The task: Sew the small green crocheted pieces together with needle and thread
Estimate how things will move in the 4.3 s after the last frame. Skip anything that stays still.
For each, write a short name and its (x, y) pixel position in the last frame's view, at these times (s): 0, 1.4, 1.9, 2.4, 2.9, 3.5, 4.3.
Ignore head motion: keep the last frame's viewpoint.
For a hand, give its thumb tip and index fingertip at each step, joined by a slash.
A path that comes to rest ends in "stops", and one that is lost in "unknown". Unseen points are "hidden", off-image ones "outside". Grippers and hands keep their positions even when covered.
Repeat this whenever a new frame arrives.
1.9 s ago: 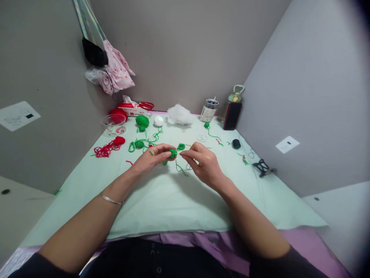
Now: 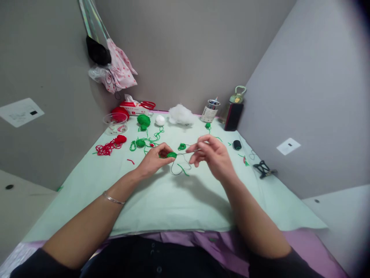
round green crocheted piece with yarn tails: (172, 156) (175, 154) (174, 150) (172, 149) (173, 145) (175, 149) (173, 144)
sewing needle with black thread: (194, 151) (179, 158) (180, 158) (178, 162) (192, 144) (183, 152) (181, 155)
left hand: (176, 159)/(172, 155) (179, 157)/(178, 152) (176, 155)/(176, 146) (175, 153)/(172, 145) (172, 148)/(172, 141) (178, 154)/(174, 145) (175, 152)/(172, 144)
right hand: (198, 143)/(197, 147) (177, 162)/(179, 163) (181, 156)/(182, 165) (179, 162)/(179, 168) (192, 150)/(187, 139) (184, 153)/(186, 155) (182, 157)/(183, 159)

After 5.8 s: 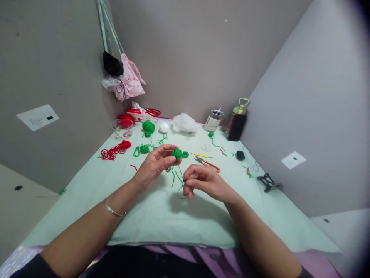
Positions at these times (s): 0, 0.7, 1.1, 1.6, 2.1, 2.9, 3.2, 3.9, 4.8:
round green crocheted piece with yarn tails: (177, 154) (177, 153) (176, 153) (178, 158) (179, 159) (180, 161) (181, 161) (181, 162) (183, 165)
sewing needle with black thread: (184, 183) (183, 181) (182, 192) (187, 170) (185, 169) (185, 167) (185, 167) (186, 168) (188, 161)
left hand: (177, 157)/(177, 149) (177, 157)/(177, 149) (176, 156)/(175, 149) (181, 162)/(177, 153) (182, 164)/(176, 156) (183, 165)/(177, 158) (184, 166)/(177, 159) (184, 165)/(177, 160) (186, 170)/(186, 162)
right hand: (187, 181)/(187, 183) (184, 184)/(186, 185) (186, 194)/(186, 197) (190, 173)/(189, 176) (187, 170)/(186, 174) (187, 170)/(186, 173) (186, 170)/(185, 172) (188, 170)/(187, 175) (190, 164)/(188, 164)

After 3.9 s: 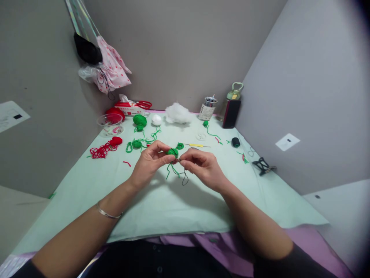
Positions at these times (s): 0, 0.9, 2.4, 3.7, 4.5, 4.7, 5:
sewing needle with black thread: (178, 160) (181, 152) (180, 154) (189, 144) (180, 156) stops
left hand: (176, 157)/(169, 152) (179, 162)/(179, 154) (170, 157)/(178, 153) (171, 154)/(169, 144) (174, 160)/(179, 153) stops
right hand: (180, 162)/(180, 166) (183, 155)/(181, 155) (183, 149)/(178, 156) (194, 144)/(193, 147) (180, 159)/(181, 159) stops

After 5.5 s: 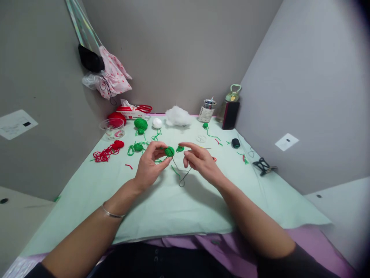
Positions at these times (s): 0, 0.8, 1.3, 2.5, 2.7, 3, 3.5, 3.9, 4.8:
round green crocheted piece with yarn tails: (169, 151) (174, 159) (174, 158) (175, 159) (176, 161) (173, 156) (169, 152) (173, 154) (174, 156)
sewing needle with black thread: (184, 153) (180, 158) (178, 160) (179, 158) (180, 159) (179, 156) (175, 157) (176, 162) (181, 156)
left hand: (171, 157)/(166, 149) (174, 162)/(177, 158) (175, 163)/(175, 154) (173, 162)/(177, 159) (175, 164)/(178, 162) (174, 161)/(172, 153) (171, 157)/(171, 147) (175, 160)/(175, 151) (173, 161)/(174, 153)
right hand: (184, 154)/(178, 150) (181, 161)/(182, 162) (181, 163)/(181, 165) (182, 158)/(179, 161) (183, 161)/(182, 164) (183, 155)/(181, 161) (176, 159)/(174, 164) (177, 165)/(176, 170) (184, 157)/(178, 151)

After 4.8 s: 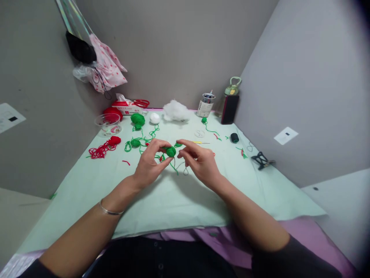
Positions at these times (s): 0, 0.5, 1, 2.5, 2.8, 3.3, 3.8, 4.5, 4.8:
round green crocheted piece with yarn tails: (171, 151) (173, 155) (172, 155) (164, 143) (167, 144) (167, 146) stops
sewing needle with black thread: (179, 151) (177, 153) (177, 153) (197, 139) (193, 137) (179, 149) (175, 154) stops
left hand: (171, 157)/(172, 148) (172, 158)/(174, 153) (172, 158)/(173, 154) (165, 149)/(162, 140) (165, 148)/(166, 142) (170, 153)/(167, 142) stops
right hand: (182, 152)/(175, 146) (178, 154)/(177, 157) (179, 155)/(175, 157) (202, 134)/(204, 131) (198, 135)/(195, 133) (182, 150)/(181, 152) (178, 156)/(175, 159) stops

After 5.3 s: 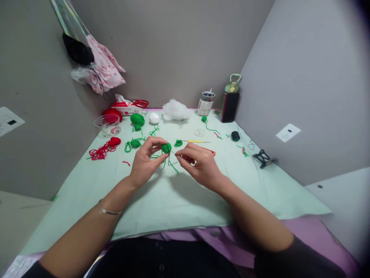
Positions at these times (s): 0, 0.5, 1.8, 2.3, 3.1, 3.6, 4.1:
round green crocheted piece with yarn tails: (166, 148) (166, 148) (167, 147) (172, 153) (175, 160) (178, 165) (176, 181)
sewing needle with black thread: (175, 154) (175, 155) (174, 154) (178, 148) (180, 156) (210, 132) (242, 137)
left hand: (169, 154)/(167, 144) (169, 154)/(167, 144) (170, 154)/(165, 143) (173, 158)/(174, 149) (175, 165)/(178, 157) (178, 172)/(182, 163) (172, 186)/(180, 181)
right hand: (180, 156)/(176, 160) (180, 157)/(177, 162) (174, 154)/(178, 159) (179, 149)/(178, 151) (182, 153)/(182, 156) (211, 124)/(215, 126) (246, 126)/(258, 129)

